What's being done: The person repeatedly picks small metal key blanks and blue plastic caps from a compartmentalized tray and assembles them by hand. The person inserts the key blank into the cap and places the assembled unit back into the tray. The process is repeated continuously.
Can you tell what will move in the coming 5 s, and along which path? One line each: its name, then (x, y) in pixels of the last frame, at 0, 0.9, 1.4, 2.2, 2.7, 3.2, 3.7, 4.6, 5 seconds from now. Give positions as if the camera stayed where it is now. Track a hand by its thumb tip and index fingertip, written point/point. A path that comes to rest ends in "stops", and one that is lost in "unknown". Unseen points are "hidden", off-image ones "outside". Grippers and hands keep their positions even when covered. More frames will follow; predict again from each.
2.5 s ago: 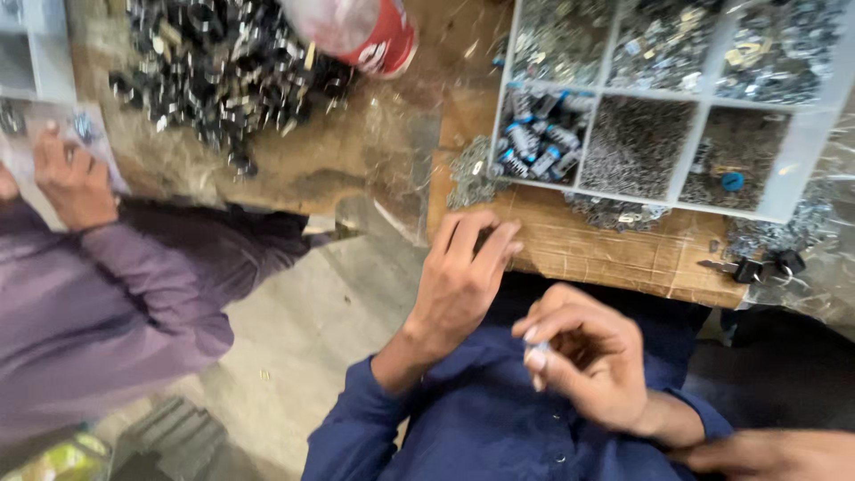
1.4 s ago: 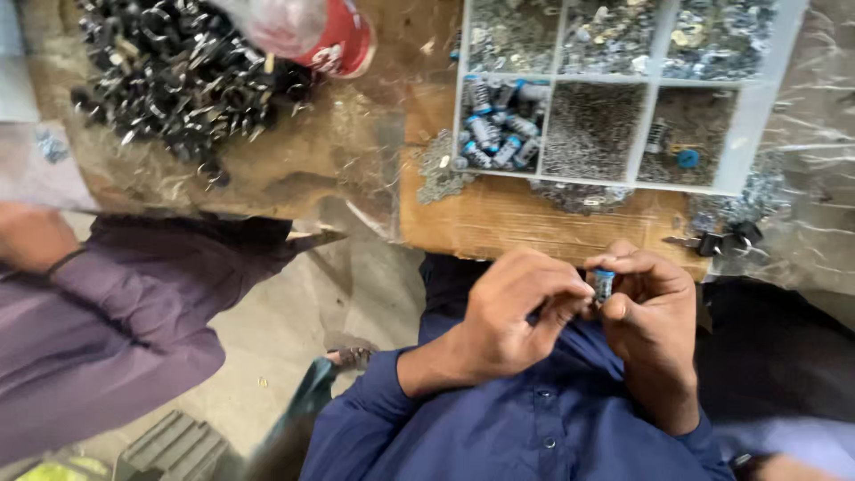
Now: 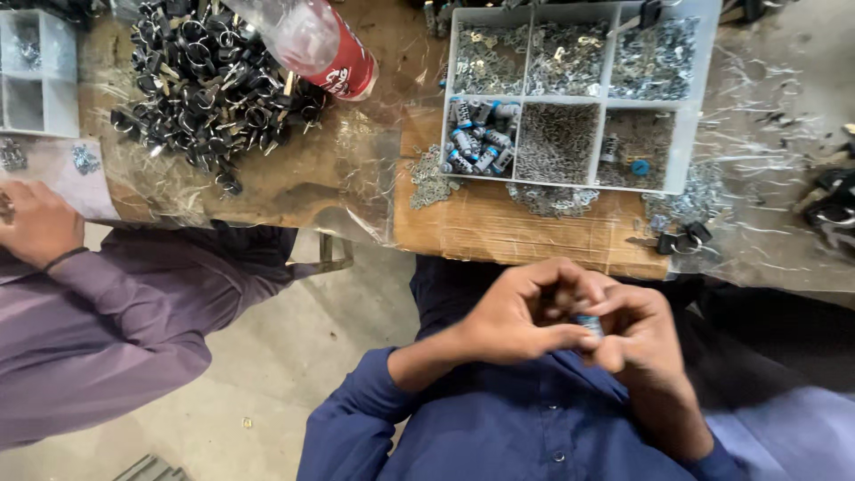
blue-capped metal lock cylinder: (589, 326) (734, 259) (548, 205) (528, 267) (515, 306) (510, 315) (505, 325) hidden hidden
black-headed keys on a ring: (683, 240) (563, 234) (482, 230) (502, 304) (468, 275) (463, 301) (467, 297) hidden hidden
left hand: (597, 340)/(598, 304) (642, 248)/(640, 230) (479, 233)/(475, 215) (498, 336)/(483, 316) (469, 307)/(448, 292) (461, 333)/(440, 317) (468, 333)/(447, 318) (483, 192)/(480, 155) (478, 148)/(482, 118)
right hand: (604, 350)/(592, 315) (745, 265)/(743, 246) (556, 205)/(550, 188) (527, 324)/(522, 311) (519, 315)/(518, 296) (487, 343)/(486, 324) (511, 333)/(507, 302) (676, 287)/(781, 233) (613, 169)/(627, 144)

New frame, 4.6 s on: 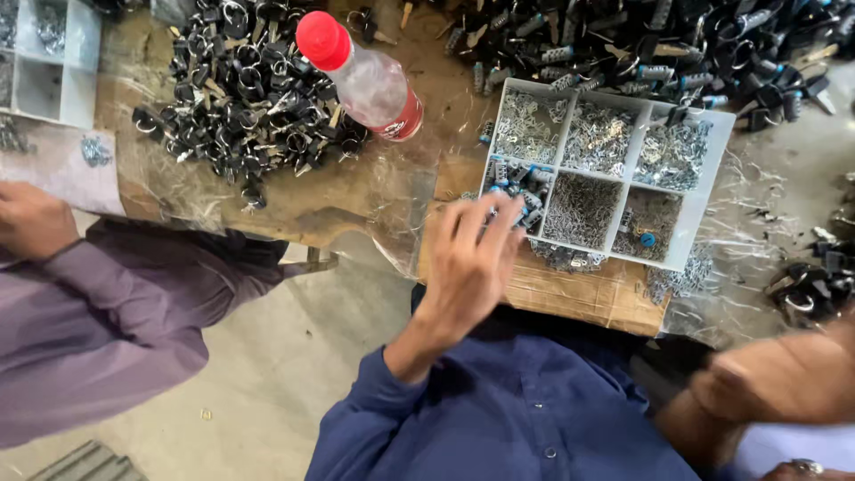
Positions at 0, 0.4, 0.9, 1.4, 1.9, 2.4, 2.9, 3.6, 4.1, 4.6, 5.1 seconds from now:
blue-capped metal lock cylinder: hidden hidden (642, 241) (613, 216) (612, 220) (616, 207) (606, 225) hidden hidden hidden (602, 199)
left hand: (524, 246)/(529, 213) (524, 204)/(534, 178) (567, 240)/(573, 225) (591, 220)/(588, 212) (607, 215)/(601, 206) (578, 220)/(572, 213) (575, 229)/(577, 221) (581, 164)/(575, 157) (552, 146)/(553, 135) (616, 316)/(644, 305) (553, 195)/(556, 185)
right hand: (711, 360)/(811, 323) (645, 235)/(662, 216) (657, 234)/(652, 221) (615, 226)/(624, 199) (599, 233)/(619, 212) (608, 219)/(631, 188) (602, 242)/(623, 213) (622, 188)/(643, 149) (617, 159)/(621, 111) (664, 157)/(696, 117) (593, 214)/(615, 179)

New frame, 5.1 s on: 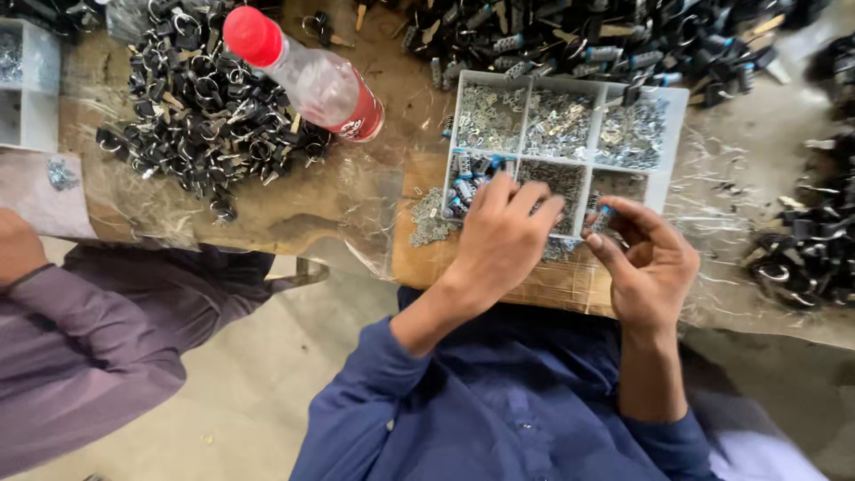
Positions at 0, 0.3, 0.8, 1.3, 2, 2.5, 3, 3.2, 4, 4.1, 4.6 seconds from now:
blue-capped metal lock cylinder: (598, 222) (596, 217) (591, 228) (581, 227) (589, 224) (588, 224) (601, 219) (595, 218) (596, 215) (595, 217) (590, 225)
left hand: (549, 220)/(551, 209) (564, 219)/(560, 214) (585, 223)/(580, 215) (572, 225)/(571, 212) (574, 225)/(571, 214) (577, 220)/(563, 213) (570, 215)/(566, 211) (571, 220)/(565, 217) (569, 213)/(572, 202) (574, 217)/(573, 205) (579, 226)/(567, 217)
right hand: (590, 237)/(611, 201) (589, 234)/(608, 199) (582, 241)/(601, 218) (575, 235)/(590, 224) (583, 234)/(602, 214) (581, 232)/(600, 220) (593, 226)/(612, 201) (591, 228)/(611, 203) (588, 226)/(609, 204) (584, 228)/(607, 205) (583, 235)/(601, 218)

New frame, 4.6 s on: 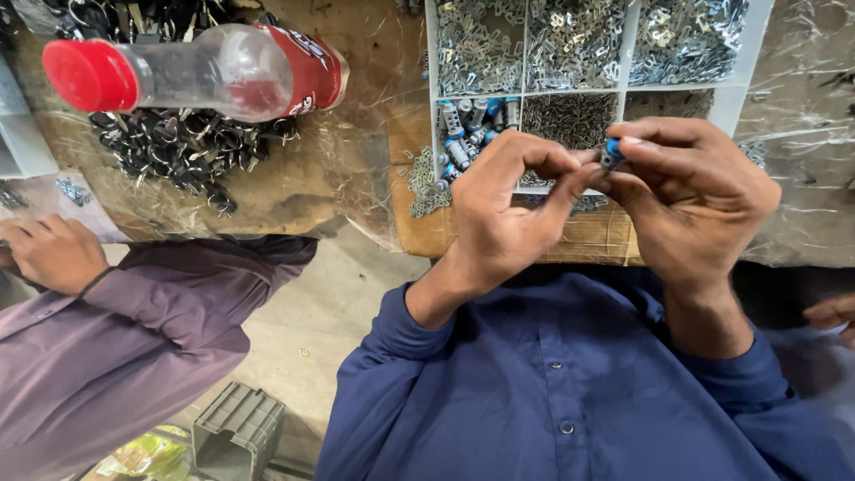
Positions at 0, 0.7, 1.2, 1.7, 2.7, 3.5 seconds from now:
blue-capped metal lock cylinder: (611, 155) (606, 167) (609, 178) (622, 148) (616, 156) (602, 183)
left hand: (588, 167)/(570, 157) (583, 173)/(557, 178) (594, 188)/(571, 162) (571, 151)/(572, 127) (567, 137)/(566, 128) (595, 187)/(592, 165)
right hand: (601, 170)/(626, 144) (590, 174)/(616, 151) (598, 184)/(624, 161) (605, 168)/(643, 129) (600, 170)/(633, 137) (597, 188)/(617, 172)

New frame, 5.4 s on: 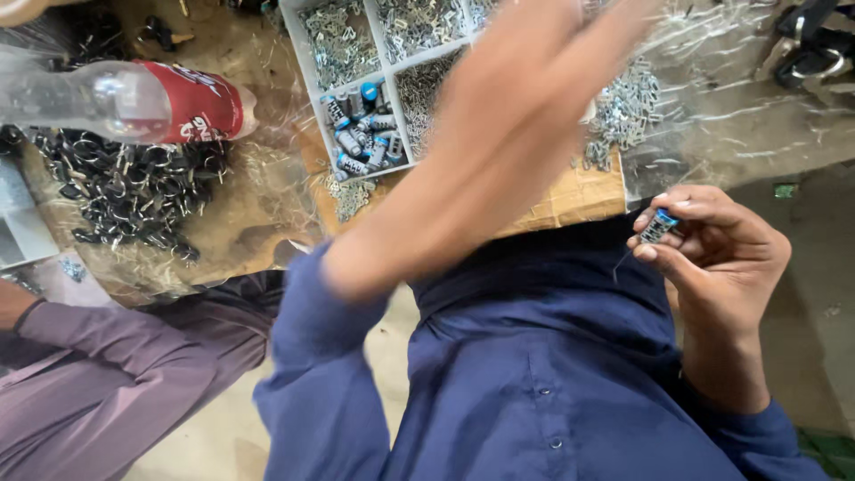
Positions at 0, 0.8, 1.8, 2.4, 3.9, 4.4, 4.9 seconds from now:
blue-capped metal lock cylinder: (657, 227) (683, 159) (531, 255) (526, 250) (563, 255) (544, 244) (595, 254)
right hand: (646, 247)/(675, 214) (658, 183)/(704, 149) (529, 268)/(535, 232) (525, 267)/(528, 229) (561, 270)/(569, 238) (545, 269)/(548, 233) (587, 274)/(603, 241)

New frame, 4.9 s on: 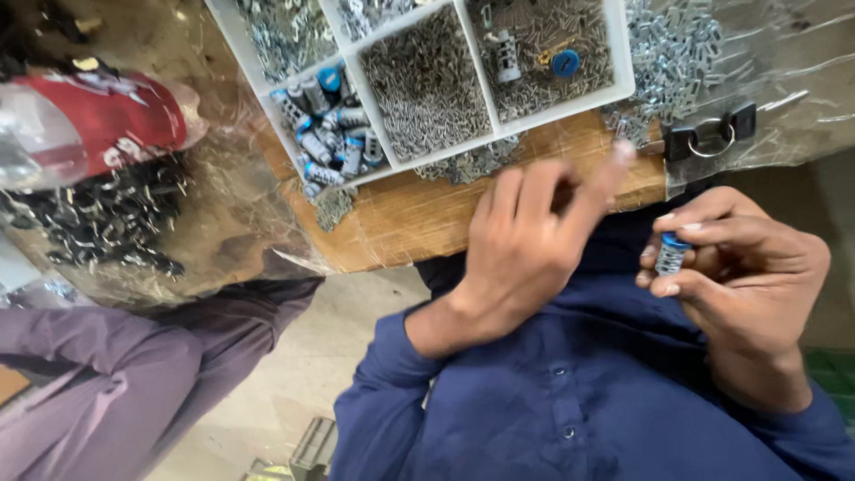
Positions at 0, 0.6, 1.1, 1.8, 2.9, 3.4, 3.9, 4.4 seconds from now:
blue-capped metal lock cylinder: (671, 254) (655, 252) (624, 249) (508, 303) (523, 264) (514, 274) (526, 277) (549, 256)
left hand: (585, 204)/(613, 161) (594, 212)/(593, 181) (548, 260)/(553, 239) (468, 310)/(454, 289) (422, 263)/(408, 258) (481, 306)/(479, 292) (410, 277)/(394, 256) (517, 278)/(517, 267)
right hand: (659, 279)/(683, 237) (649, 274)/(670, 230) (620, 269)/(635, 226) (515, 314)/(502, 282) (527, 283)/(523, 251) (526, 294)/(520, 258) (530, 293)/(521, 259) (549, 278)/(551, 235)

